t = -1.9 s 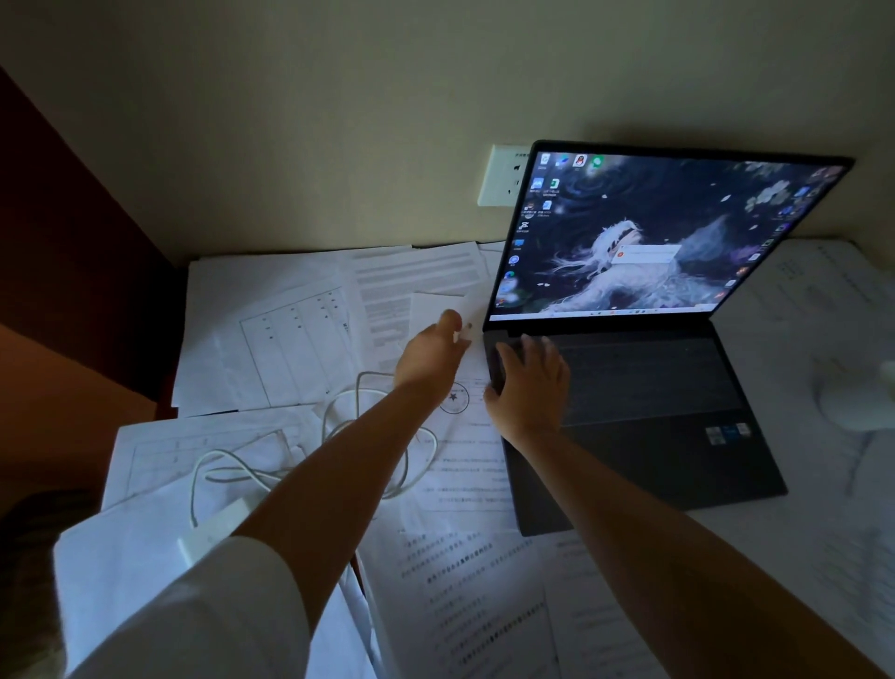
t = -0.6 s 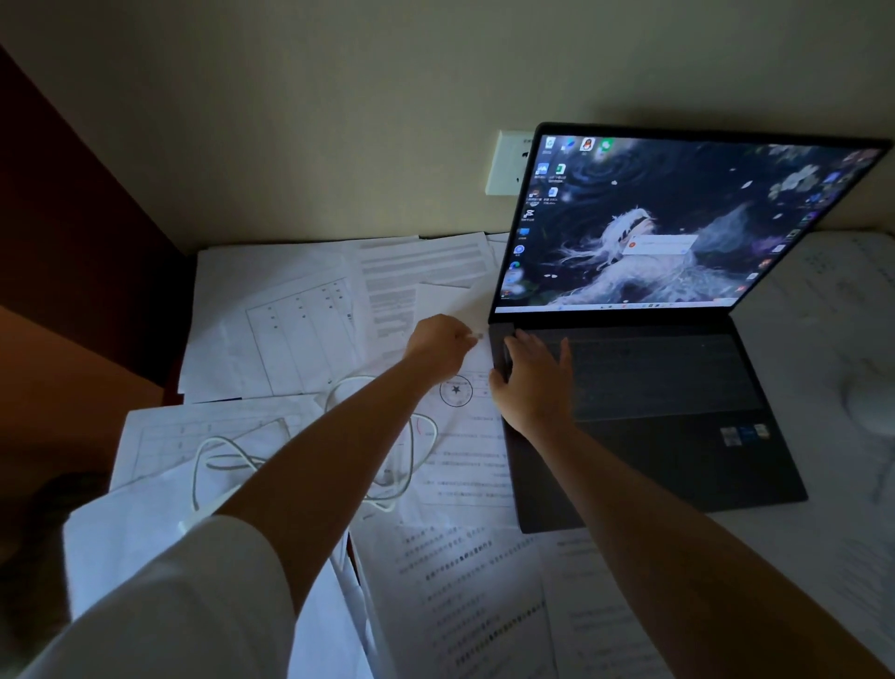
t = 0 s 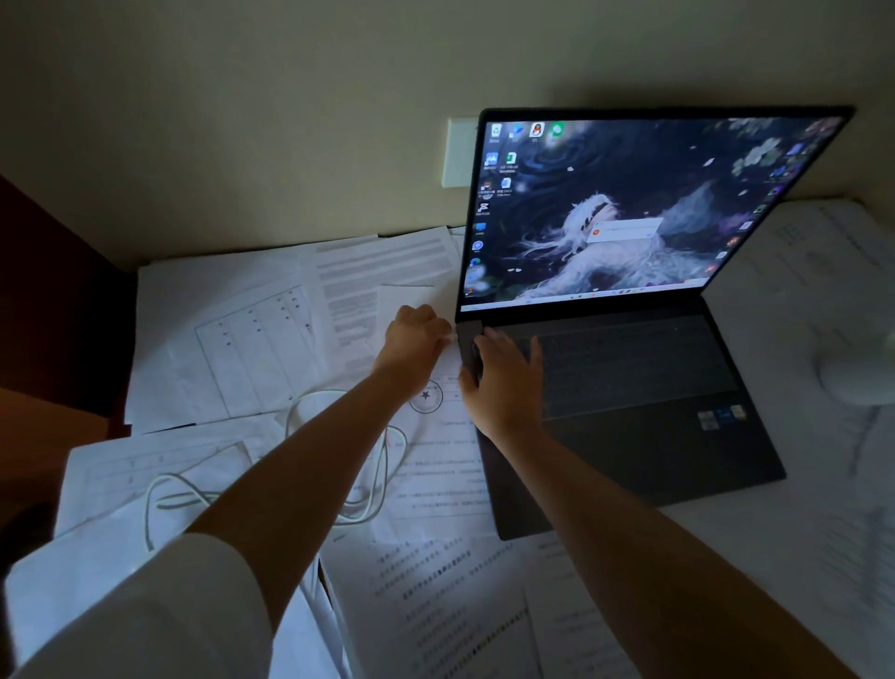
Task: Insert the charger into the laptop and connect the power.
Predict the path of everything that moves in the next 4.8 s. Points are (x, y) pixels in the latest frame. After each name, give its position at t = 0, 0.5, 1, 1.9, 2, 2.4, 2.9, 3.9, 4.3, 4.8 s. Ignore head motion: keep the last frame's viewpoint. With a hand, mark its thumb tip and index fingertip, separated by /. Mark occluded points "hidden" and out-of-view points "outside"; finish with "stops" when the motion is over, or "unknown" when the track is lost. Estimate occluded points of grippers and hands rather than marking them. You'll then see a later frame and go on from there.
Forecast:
white charger with cable: (175, 501) (172, 500) (165, 501) (163, 545) (163, 545) (163, 545) (234, 517) (277, 294) (355, 150) (376, 186)
left hand: (441, 336)/(442, 333) (445, 338)/(446, 333) (452, 331)/(449, 335) (383, 399)/(405, 381) (370, 421)/(393, 403) (268, 590)/(275, 572) (244, 587)/(158, 561) (207, 367)/(218, 256) (286, 194)/(298, 72) (337, 167)/(348, 194)
right hand: (468, 365)/(479, 342) (467, 362)/(477, 338) (468, 372)/(479, 340) (442, 436)/(452, 381) (439, 455)/(446, 397) (409, 560)/(395, 502) (319, 586)/(302, 532) (310, 329)/(327, 241) (362, 180)/(396, 171) (360, 224)/(408, 229)

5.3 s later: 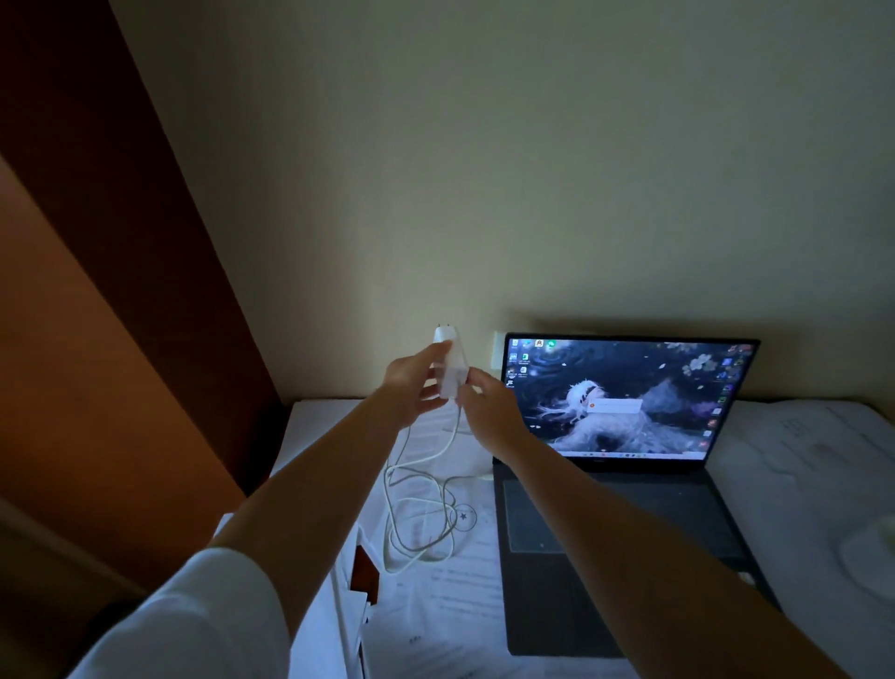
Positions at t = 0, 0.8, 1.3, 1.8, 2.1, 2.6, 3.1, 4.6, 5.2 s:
white charger with cable: (450, 360) (494, 361) (513, 361) (520, 356) (523, 354) (522, 353) (521, 353) hidden hidden
dark gray laptop: (615, 468) (617, 460) (614, 464) (613, 463) (612, 462) (610, 463) (609, 461) (613, 428) (616, 430)
left hand: (451, 348)/(450, 364) (502, 344)/(491, 362) (519, 356)/(511, 371) (525, 360)/(523, 371) (525, 363)/(525, 370) (522, 365)/(525, 369) (524, 362)/(529, 378) unknown
right hand: (461, 380)/(450, 382) (530, 328)/(535, 357) (534, 342)/(536, 372) (535, 342)/(534, 366) (535, 342)/(534, 366) (532, 341)/(533, 365) (534, 339)/(533, 363) (517, 329)/(517, 336) (518, 329)/(518, 335)

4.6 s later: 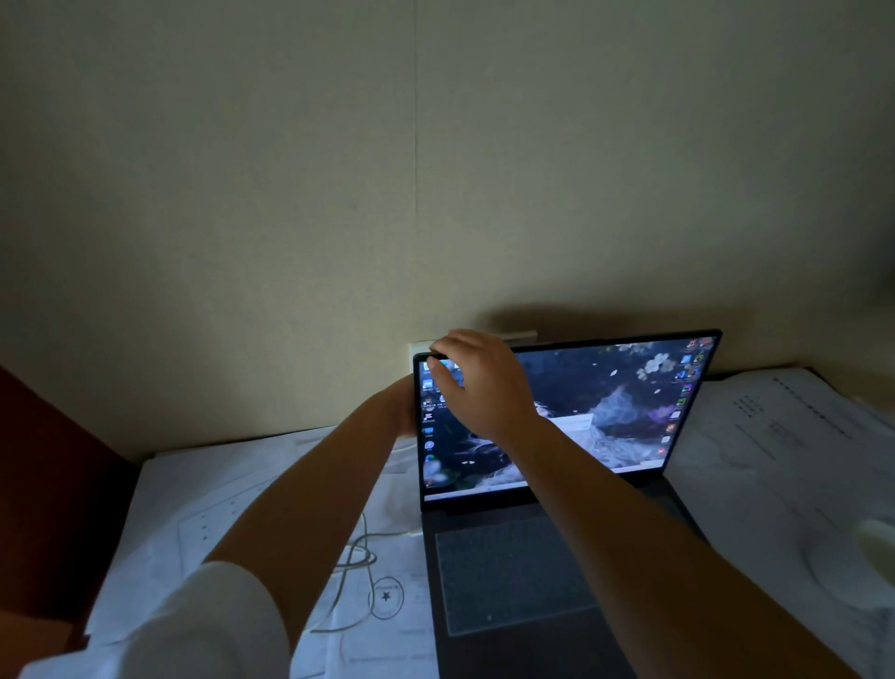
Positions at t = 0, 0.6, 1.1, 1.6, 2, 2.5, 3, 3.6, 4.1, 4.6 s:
dark gray laptop: (562, 441) (567, 442) (584, 453) (600, 471) (572, 504) (560, 513) (557, 504) (553, 497) stops
right hand: (432, 352)/(434, 356) (432, 352)/(435, 354) (441, 367)/(441, 361) (453, 383)/(447, 364) (449, 523)/(452, 467) outside/(459, 568) outside/(449, 593) outside/(443, 581) outside/(447, 581) outside/(455, 565)

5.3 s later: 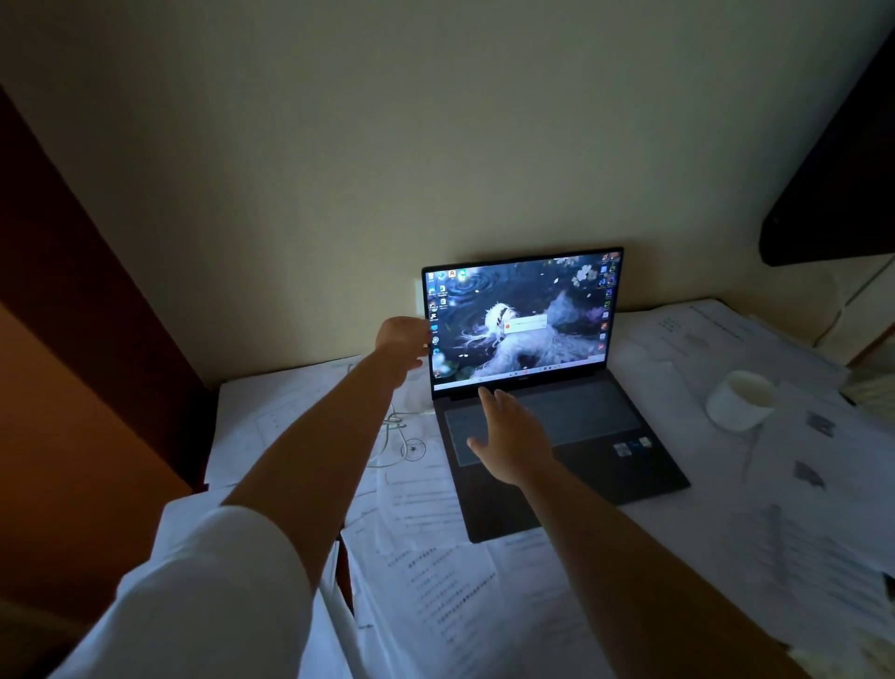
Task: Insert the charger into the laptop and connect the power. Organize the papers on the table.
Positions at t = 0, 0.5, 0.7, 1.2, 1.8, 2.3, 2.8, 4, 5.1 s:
stack of white papers: (179, 521) (179, 521) (179, 521) (179, 521) (179, 521) (261, 634) (278, 630) (253, 661) (260, 675)
left hand: (428, 327)/(433, 329) (425, 414)/(438, 417) (425, 460)/(444, 467) (413, 546)/(426, 537) (253, 643)/(263, 621) outside/(227, 674) outside outside outside
right hand: (467, 431)/(483, 380) (482, 461)/(492, 399) (502, 477)/(504, 412) (492, 527)/(485, 456) (360, 604)/(362, 540) (318, 673)/(331, 620) (373, 650)/(379, 622) outside/(368, 645) outside

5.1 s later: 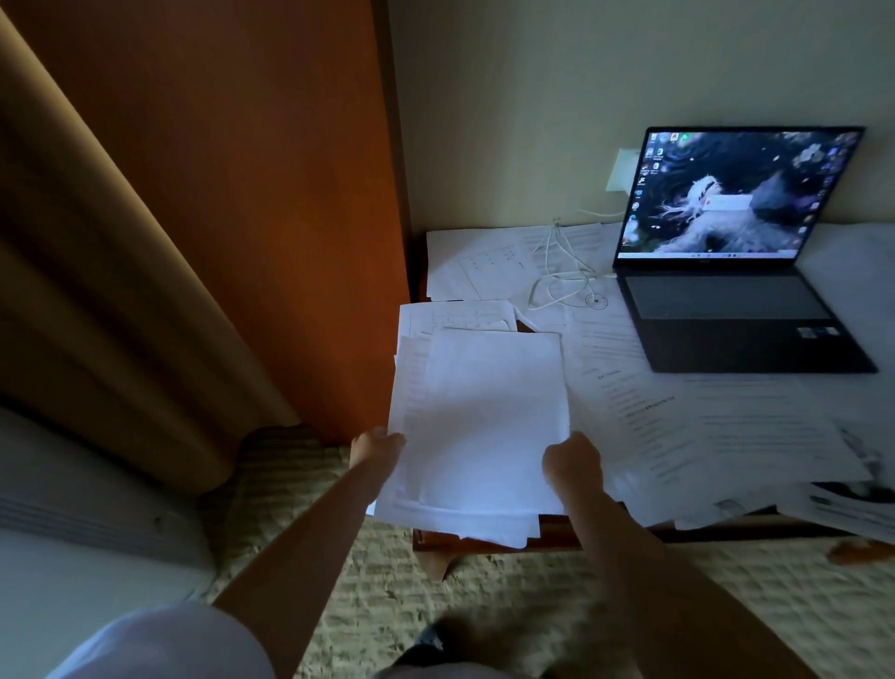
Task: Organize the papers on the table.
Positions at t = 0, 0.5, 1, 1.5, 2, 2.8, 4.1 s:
stack of white papers: (478, 424) (473, 435) (503, 439) (493, 446) (500, 446) (501, 453) (511, 448)
left hand: (398, 437)/(397, 444) (403, 454)/(398, 437) (409, 461)/(420, 459) (447, 469)/(429, 473) (432, 475)/(448, 481) (435, 492)/(439, 507) (433, 527)/(438, 530)
right hand: (567, 454)/(575, 440) (542, 460)/(548, 444) (601, 444)/(600, 436) (560, 471)/(572, 426) (452, 544)/(458, 474) (456, 534)/(464, 507) (504, 495)/(491, 484)

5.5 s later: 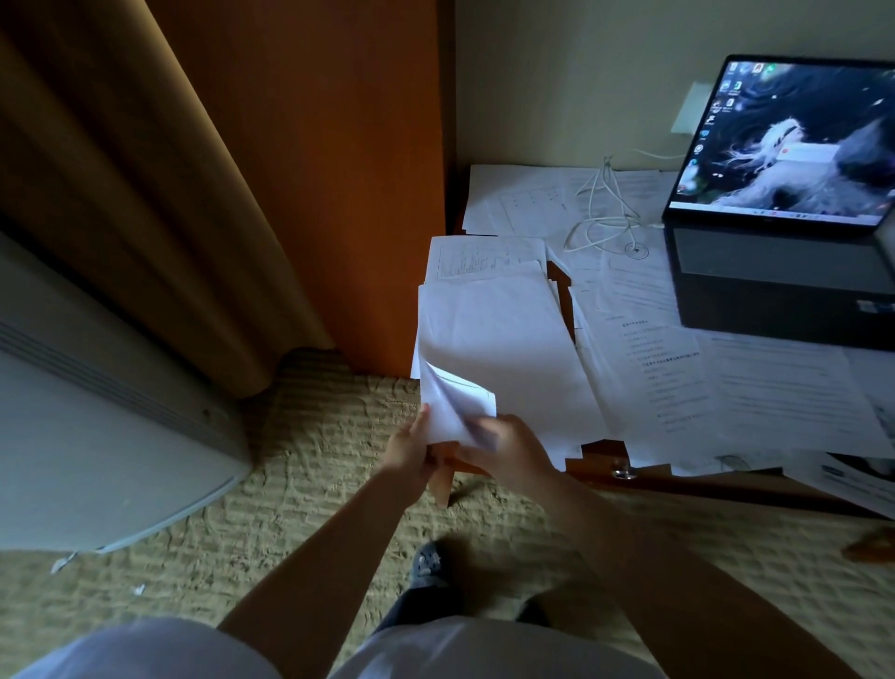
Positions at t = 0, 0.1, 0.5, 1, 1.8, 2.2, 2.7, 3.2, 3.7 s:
stack of white papers: (508, 367) (508, 367) (519, 314) (529, 295) (496, 350) (497, 362) (505, 306) (524, 254) (518, 295)
left hand: (440, 417)/(445, 428) (441, 430)/(445, 426) (411, 429)/(401, 399) (447, 292)/(437, 305) (405, 318)/(427, 331) (452, 363)/(437, 343) (459, 346)/(460, 324) (455, 298)/(456, 276) (478, 289)/(463, 269)
right hand: (447, 445)/(461, 435) (446, 437)/(465, 437) (552, 353)/(556, 347) (589, 324)/(597, 289) (511, 415)/(486, 420) (505, 389)/(515, 369) (542, 341)/(571, 317) (585, 276)/(599, 268) (586, 281)/(606, 238)

